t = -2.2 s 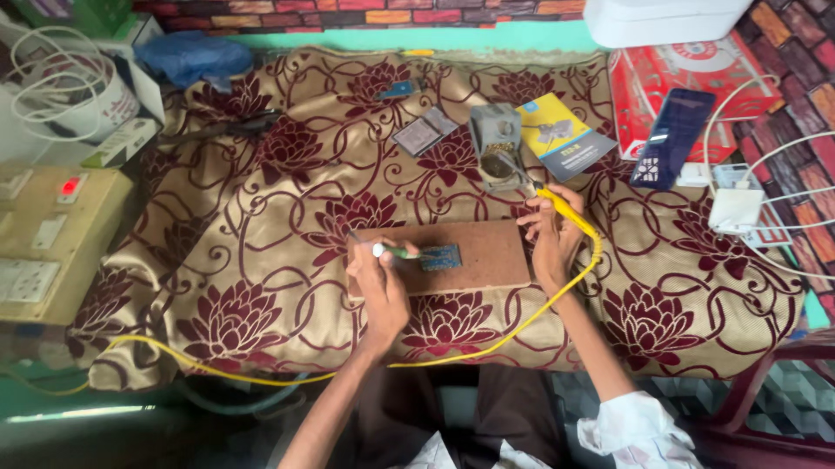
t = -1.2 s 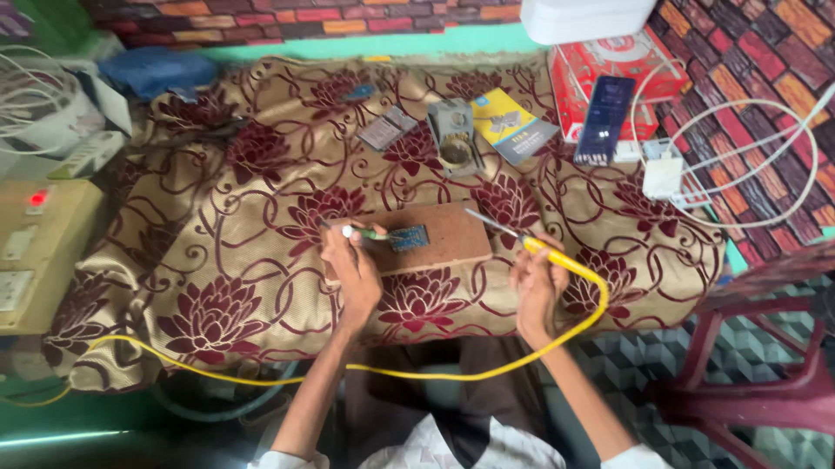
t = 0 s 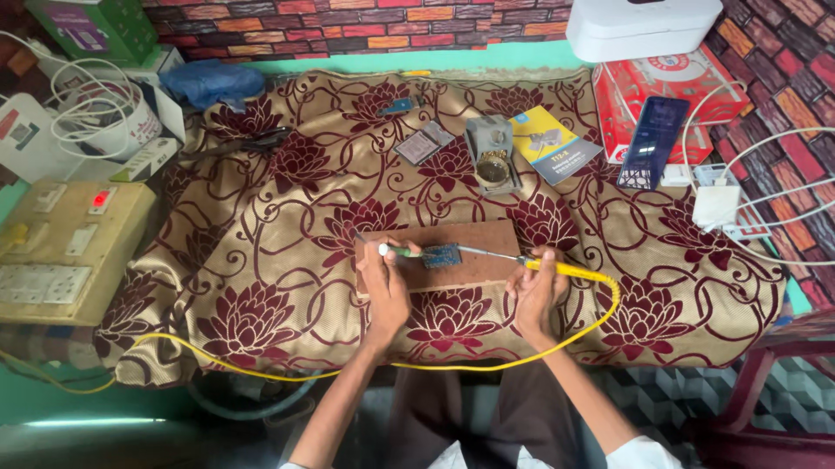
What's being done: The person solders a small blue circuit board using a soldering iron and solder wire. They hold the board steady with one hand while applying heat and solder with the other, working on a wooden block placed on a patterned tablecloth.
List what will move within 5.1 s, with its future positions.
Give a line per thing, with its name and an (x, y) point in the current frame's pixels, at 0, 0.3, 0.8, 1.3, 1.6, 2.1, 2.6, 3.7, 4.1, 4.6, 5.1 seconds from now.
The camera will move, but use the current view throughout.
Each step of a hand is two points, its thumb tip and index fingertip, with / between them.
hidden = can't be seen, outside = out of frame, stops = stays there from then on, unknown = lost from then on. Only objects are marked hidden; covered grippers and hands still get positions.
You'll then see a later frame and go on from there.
yellow soldering iron: (541, 266) (538, 272) (546, 274) (535, 276) (535, 275) (536, 277) (535, 276) (531, 276) (533, 276) (532, 277) (511, 258)
right hand: (552, 253)/(532, 251) (539, 261)/(532, 262) (552, 266)/(538, 263) (539, 267)/(528, 268) (540, 265)/(529, 267) (538, 266)/(527, 270) (537, 266)/(525, 269) (534, 265)/(524, 267) (535, 265)/(523, 267) (532, 266)/(525, 268) (502, 247)/(503, 254)

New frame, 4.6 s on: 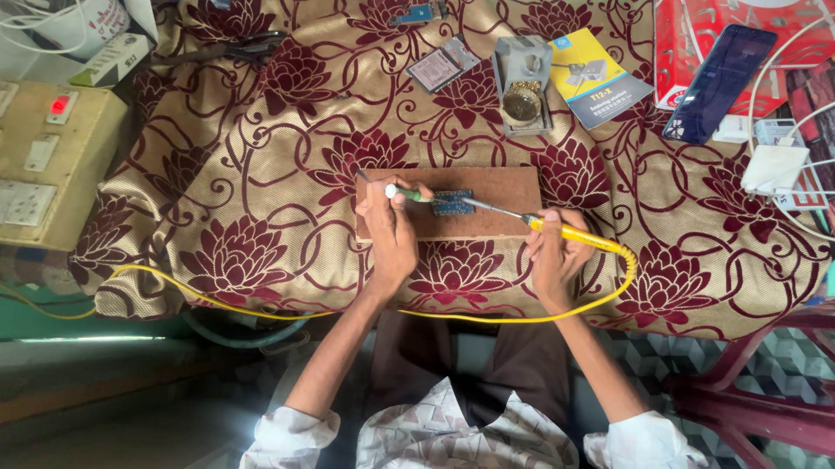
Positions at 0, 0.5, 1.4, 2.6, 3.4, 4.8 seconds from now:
yellow soldering iron: (548, 227) (530, 205) (614, 139) (564, 206) (553, 209) (552, 210)
right hand: (550, 215)/(541, 216) (520, 192)/(521, 200) (609, 127)/(617, 115) (583, 186)/(563, 193) (564, 194)/(547, 202) (561, 198)/(548, 208)

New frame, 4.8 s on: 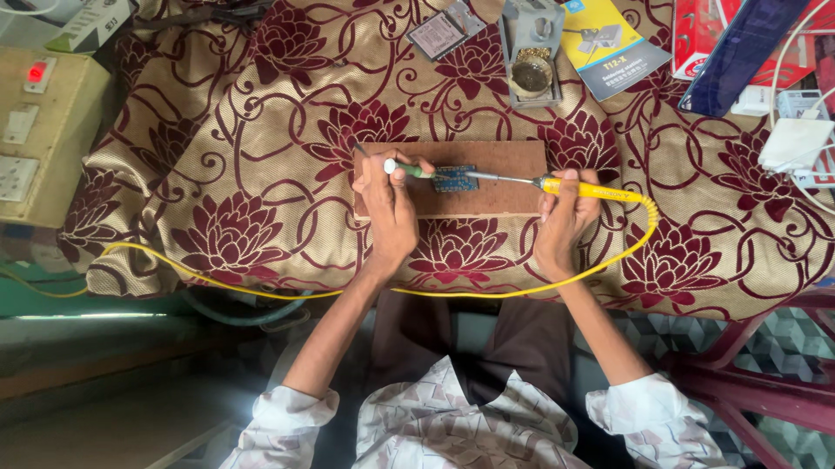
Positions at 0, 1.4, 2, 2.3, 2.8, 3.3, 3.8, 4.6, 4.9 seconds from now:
yellow soldering iron: (560, 186) (551, 205) (550, 203) (569, 188) (612, 125) (580, 119) (600, 193) (562, 211) (578, 204)
right hand: (570, 173)/(556, 184) (559, 192)/(549, 197) (552, 192)/(546, 196) (575, 180)/(571, 171) (610, 110)/(617, 93) (567, 101)/(573, 79) (634, 176)/(603, 172) (575, 197)/(560, 198) (595, 188)/(572, 193)

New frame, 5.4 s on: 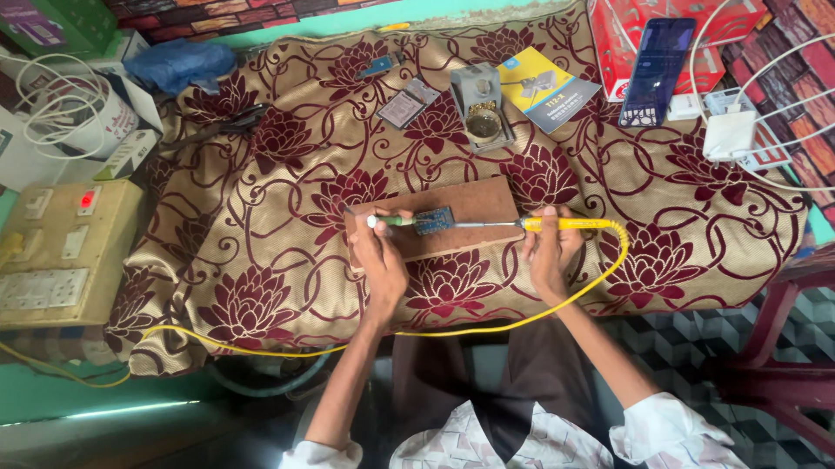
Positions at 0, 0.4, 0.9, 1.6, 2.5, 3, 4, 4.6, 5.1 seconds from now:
yellow soldering iron: (540, 224) (542, 225) (539, 222) (537, 224) (532, 221) (526, 223) (513, 189) (531, 135) (553, 157)
right hand: (550, 207)/(534, 218) (550, 210)/(533, 219) (549, 209)/(533, 215) (543, 207)/(528, 216) (540, 208)/(527, 216) (526, 212)/(520, 221) (510, 173)/(511, 185) (518, 125)/(525, 118) (549, 160)/(554, 143)

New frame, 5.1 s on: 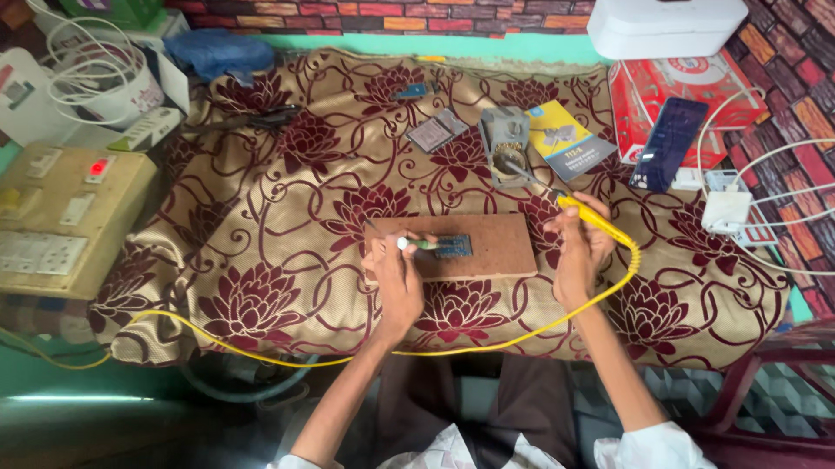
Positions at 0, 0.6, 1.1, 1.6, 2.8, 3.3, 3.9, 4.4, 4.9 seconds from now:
yellow soldering iron: (573, 206) (545, 253) (546, 259) (541, 261) (542, 263) (541, 263) (536, 261) (520, 237) (528, 228)
right hand: (570, 207)/(576, 193) (557, 256)/(545, 247) (556, 255)/(541, 254) (551, 254)/(538, 253) (554, 253)/(537, 257) (549, 253)/(536, 259) (539, 251)/(532, 259) (516, 227)/(528, 238) (526, 214)/(524, 235)

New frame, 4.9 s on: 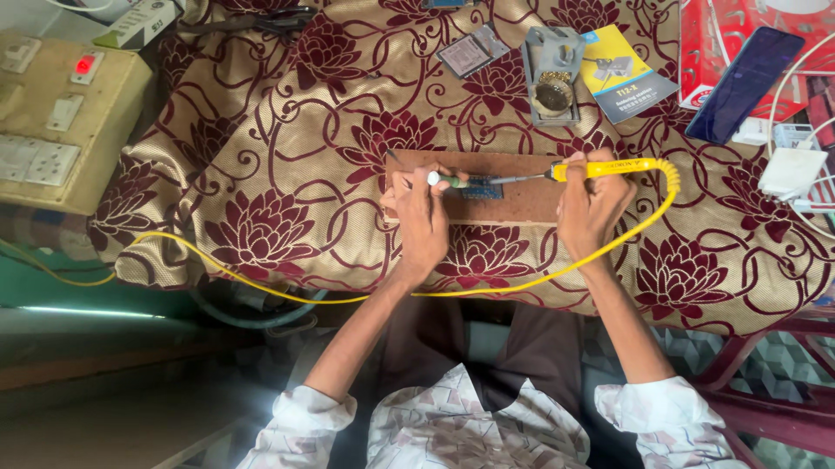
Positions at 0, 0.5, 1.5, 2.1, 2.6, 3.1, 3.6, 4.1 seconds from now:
yellow soldering iron: (571, 171) (571, 164) (538, 144) (778, 183) (701, 206) (697, 214) (717, 217) (691, 216)
green and white screwdriver: (449, 180) (450, 181) (449, 182) (453, 182) (450, 198) stops
left hand: (438, 180)/(447, 172) (439, 179)/(447, 170) (437, 180)/(446, 175) (441, 179)/(445, 172) (503, 289)/(505, 262) (509, 304)/(509, 257) (466, 280)/(465, 254) (489, 299)/(503, 257)
right hand: (571, 154)/(565, 178) (571, 149)/(568, 170) (521, 143)/(537, 145) (792, 180)/(809, 164) (701, 199)/(713, 194) (696, 209)/(711, 205) (713, 217)/(733, 217) (689, 215)/(708, 217)

